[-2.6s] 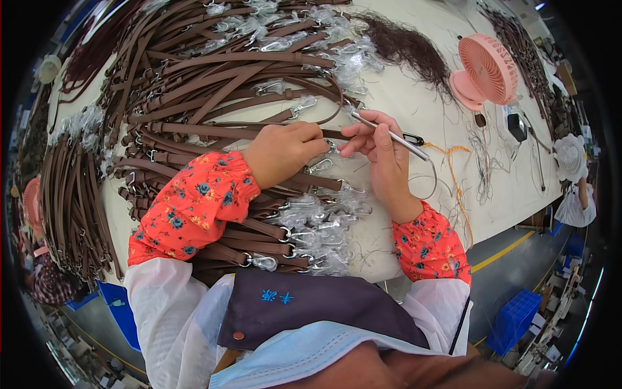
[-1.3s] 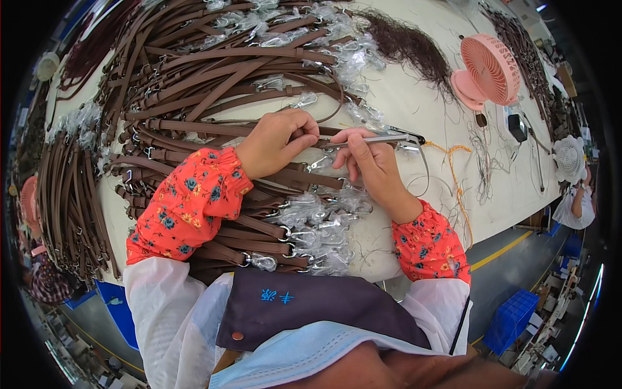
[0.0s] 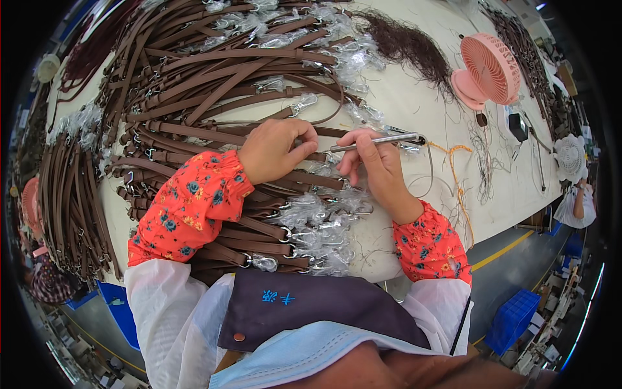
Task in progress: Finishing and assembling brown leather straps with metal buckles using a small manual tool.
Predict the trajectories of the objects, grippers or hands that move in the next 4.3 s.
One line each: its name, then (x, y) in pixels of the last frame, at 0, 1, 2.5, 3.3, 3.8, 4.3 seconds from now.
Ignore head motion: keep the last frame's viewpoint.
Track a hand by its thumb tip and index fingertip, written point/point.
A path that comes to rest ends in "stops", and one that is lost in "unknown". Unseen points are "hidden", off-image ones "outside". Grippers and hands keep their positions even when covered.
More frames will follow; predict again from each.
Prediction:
right hand: (364, 135)/(341, 143) (351, 140)/(332, 150) (371, 134)/(346, 133) (356, 140)/(336, 149) (350, 142)/(331, 150) (349, 141)/(330, 152)

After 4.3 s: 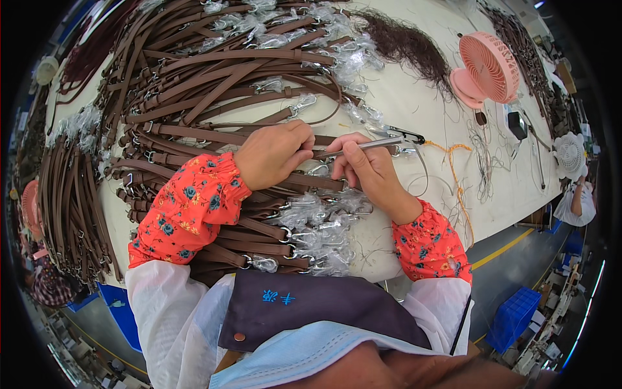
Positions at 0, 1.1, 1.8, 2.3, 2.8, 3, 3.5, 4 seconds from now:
silver pen-shaped corded tool: (367, 146) (374, 142) (367, 143) (367, 143) (388, 150) (378, 150) (377, 151) (362, 155)
brown leather strap with clasp: (199, 152) (197, 151) (199, 151) (199, 151) (236, 194) hidden hidden hidden
brown leather strap with slider buckle: (224, 137) (223, 138) (225, 139) (225, 138) (281, 139) (268, 135) (315, 148) (298, 145)
left hand: (306, 154)/(303, 145) (313, 151)/(310, 146) (310, 145)/(306, 141) (310, 139)/(307, 136) (301, 188)/(305, 186) (305, 182)/(309, 178) (297, 151)/(302, 139) (293, 125)/(297, 115)
right hand: (348, 141)/(330, 152) (361, 135)/(338, 146) (351, 137)/(331, 155) (351, 138)/(331, 151) (366, 137)/(355, 125) (359, 139)/(348, 127) (355, 140)/(348, 130) (343, 146)/(345, 137)

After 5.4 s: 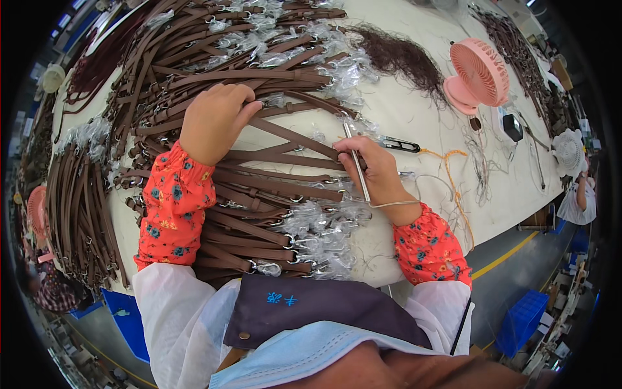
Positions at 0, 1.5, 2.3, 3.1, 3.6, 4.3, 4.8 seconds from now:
silver pen-shaped corded tool: (357, 163) (363, 164) (355, 173) (396, 164) (360, 168) (376, 157) (368, 160)
brown leather strap with slider buckle: (287, 159) (235, 143) (269, 157) (320, 124) (310, 135) stops
brown leather strap with clasp: (287, 134) (303, 149) (252, 145) (222, 142) (227, 151) (230, 155) (230, 156)
left hand: (256, 107)/(252, 99) (303, 170)/(308, 162) (215, 117)/(206, 113) (298, 150)/(297, 146) (306, 160)/(314, 150) (311, 167)/(311, 161) (314, 166)/(311, 162)
right hand: (342, 156)/(340, 144) (343, 163)/(337, 151) (336, 169)/(333, 160) (387, 170)/(391, 162) (346, 172)/(345, 163) (353, 156)/(339, 162) (344, 161)/(334, 167)

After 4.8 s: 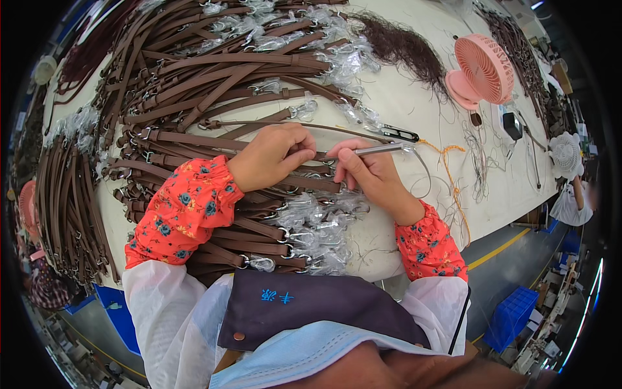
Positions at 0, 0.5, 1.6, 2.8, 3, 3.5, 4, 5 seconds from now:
silver pen-shaped corded tool: (367, 151) hidden (371, 147) (377, 145) (384, 144) (390, 139) (388, 137) (361, 151)
brown leather strap with clasp: (222, 144) (223, 144) (217, 143) (217, 144) (209, 152) (218, 150) (221, 152) (207, 151)
left hand: (309, 156)/(307, 152) (310, 159)/(307, 155) (302, 158)/(302, 154) (302, 165)/(304, 154) (302, 159)/(302, 150) (313, 163)/(319, 144) (318, 159)/(316, 154) (303, 154)/(300, 152)

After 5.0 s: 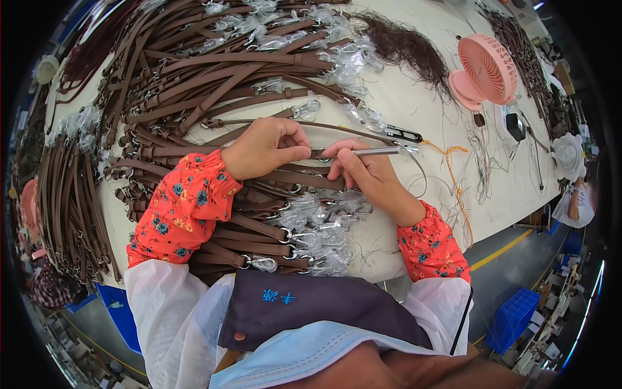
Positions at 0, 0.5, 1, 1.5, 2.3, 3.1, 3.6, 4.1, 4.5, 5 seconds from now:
silver pen-shaped corded tool: (363, 152) (387, 138) (373, 147) (371, 146) (368, 144) (366, 149) (360, 149) (372, 150) (378, 140) (372, 144)
brown leather strap with slider buckle: (306, 123) (306, 123) (306, 123) (306, 123) (297, 122) (297, 124) (286, 136) (231, 133) stops
brown leather strap with clasp: (209, 151) (218, 152) (213, 151) (206, 151) (296, 182) (306, 161) stops
left hand: (305, 154)/(303, 152) (307, 162)/(318, 145) (304, 150)/(302, 148) (300, 159)/(298, 156) (298, 177)/(307, 173) (270, 109)/(266, 103) (269, 131)/(273, 116) (314, 155)/(318, 136) (313, 150)/(311, 145) (310, 145)/(306, 140)
right hand: (342, 151)/(327, 156) (374, 131)/(347, 138) (355, 139)/(334, 147) unknown

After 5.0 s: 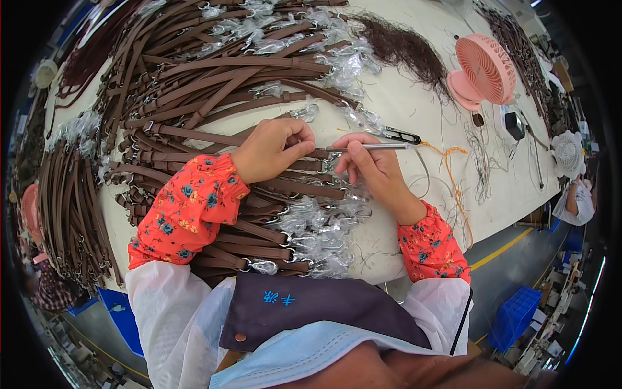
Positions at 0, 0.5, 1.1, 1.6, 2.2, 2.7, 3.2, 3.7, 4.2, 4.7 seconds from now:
silver pen-shaped corded tool: (370, 147) (372, 145) (372, 145) (373, 145) (385, 143) (387, 140) stops
brown leather strap with slider buckle: (225, 140) (227, 139) (227, 139) (225, 139) (233, 125) (232, 139) stops
left hand: (309, 148)/(305, 143) (310, 149)/(305, 146) (310, 149)/(305, 147) (306, 139)/(303, 137) (305, 152)/(303, 144) (316, 159)/(326, 144) (316, 153)/(316, 147) (320, 159)/(317, 149) (320, 157)/(326, 146) (322, 154)/(321, 148)

